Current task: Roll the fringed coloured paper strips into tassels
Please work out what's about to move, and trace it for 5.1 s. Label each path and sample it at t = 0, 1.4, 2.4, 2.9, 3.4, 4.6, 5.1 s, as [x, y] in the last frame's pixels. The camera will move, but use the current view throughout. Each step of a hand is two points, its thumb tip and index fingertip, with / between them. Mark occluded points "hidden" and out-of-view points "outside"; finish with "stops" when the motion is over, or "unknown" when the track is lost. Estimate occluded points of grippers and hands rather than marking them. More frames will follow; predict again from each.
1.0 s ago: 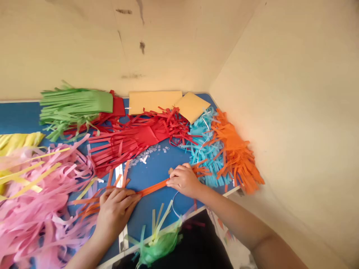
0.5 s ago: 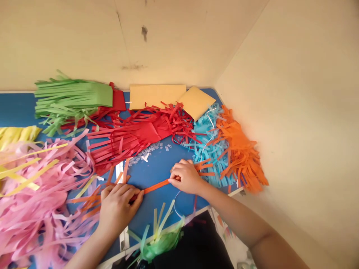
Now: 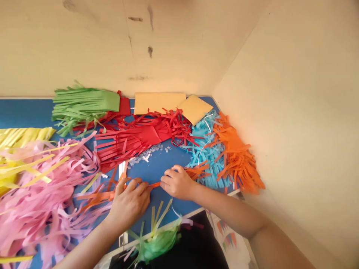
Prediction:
orange fringed paper strip: [155, 185] [160, 187] [151, 214] [123, 242] [86, 253] [153, 214] [150, 215]
left hand: [150, 189]/[153, 187] [145, 191]/[148, 191] [123, 212]/[138, 208] [110, 227]/[124, 217] [56, 218]/[75, 219] [165, 205]/[164, 204] [164, 204]/[164, 206]
right hand: [163, 183]/[165, 186] [170, 180]/[171, 180] [129, 222]/[143, 223] [114, 222]/[128, 208] [127, 171]/[126, 170] [167, 197]/[166, 197] [166, 200]/[167, 198]

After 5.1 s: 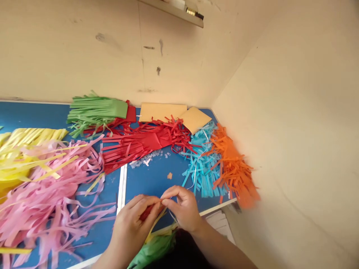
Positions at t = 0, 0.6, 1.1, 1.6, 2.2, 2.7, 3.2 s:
orange fringed paper strip: [147, 212] [147, 207] [147, 209] [148, 190] hidden hidden hidden
thin white ribbon: [195, 175] [195, 175] [195, 175] [195, 175] [185, 181] [195, 170] [175, 179]
right hand: [163, 200]/[163, 199] [164, 200]/[164, 200] [163, 199]/[162, 201] [166, 198]/[163, 200] [183, 168]/[181, 169] [203, 140]/[199, 143] [172, 179]/[163, 181]

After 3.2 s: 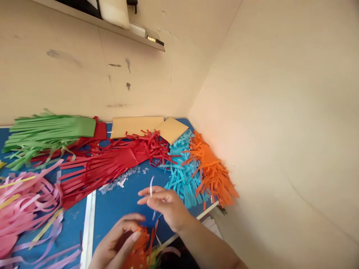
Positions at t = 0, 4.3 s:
thin white ribbon: [153, 198] [184, 213]
right hand: [147, 200]/[137, 205] [170, 123]/[168, 125]

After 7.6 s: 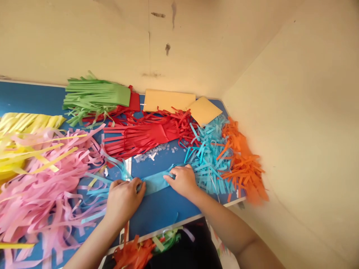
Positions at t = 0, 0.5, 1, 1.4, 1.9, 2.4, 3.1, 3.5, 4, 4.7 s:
light blue fringed paper strip: [155, 183] [154, 182] [156, 181] [154, 178] [154, 177] [153, 175] [157, 174] [158, 174] [158, 174] [155, 173]
left hand: [144, 182]/[139, 187] [146, 192]/[149, 190] [145, 191]/[147, 185] [142, 187]/[143, 188] [145, 177]/[137, 187] [149, 184]/[149, 179] [141, 183]/[141, 181] [143, 177]/[146, 178] [155, 177]/[153, 176] [154, 177]/[153, 176]
right hand: [164, 176]/[172, 179] [167, 193]/[159, 187] [169, 185]/[165, 178] [166, 175]/[168, 176] [165, 169]/[171, 172] [163, 172]/[163, 174] [170, 170]/[173, 170] [171, 168]/[171, 167] [164, 171]/[167, 170] [159, 172]/[161, 172]

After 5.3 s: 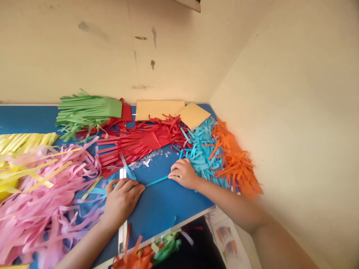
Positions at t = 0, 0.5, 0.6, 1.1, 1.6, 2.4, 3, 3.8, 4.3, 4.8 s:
light blue fringed paper strip: [156, 181] [157, 179] [159, 178] [152, 192] [143, 200] [158, 226] [153, 230] [145, 220] [144, 223] [150, 222]
left hand: [141, 187]/[143, 187] [145, 183]/[148, 182] [144, 185]/[155, 181] [142, 192]/[148, 190] [124, 216]/[146, 205] [137, 214]/[147, 212] [154, 213]/[158, 210] [132, 189]/[133, 197] [151, 191]/[150, 192] [156, 193]/[157, 195]
right hand: [167, 176]/[169, 176] [167, 174]/[168, 173] [166, 175]/[167, 177] [157, 192]/[160, 190] [144, 195]/[143, 200] [148, 213]/[152, 209] [159, 201]/[163, 198] [176, 152]/[176, 151] [178, 154]/[177, 155] [160, 190]/[160, 190]

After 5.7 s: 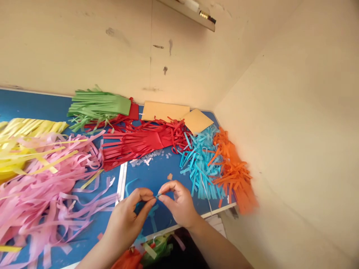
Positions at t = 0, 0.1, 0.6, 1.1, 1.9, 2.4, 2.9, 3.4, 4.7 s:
light blue fringed paper strip: [148, 214] [149, 214] [147, 215] [147, 216] [155, 217] [158, 225] [157, 225] [156, 233] [146, 214]
thin white ribbon: [208, 199] [208, 199] [208, 199] [208, 199] [204, 182] [204, 183] [189, 195] [168, 204] [233, 162]
left hand: [153, 200]/[150, 198] [153, 199]/[151, 197] [157, 204]/[158, 205] [158, 212]/[154, 208] [161, 218]/[160, 211] [163, 205]/[162, 202] [164, 201]/[162, 200] [163, 205]/[161, 204] [143, 215]/[147, 211]
right hand: [160, 196]/[163, 193] [160, 197]/[162, 193] [160, 202]/[162, 196] [162, 204]/[164, 207] [203, 181]/[202, 184] [204, 183]/[202, 184] [192, 193]/[191, 200] [168, 206]/[169, 210] [162, 146]/[162, 148]

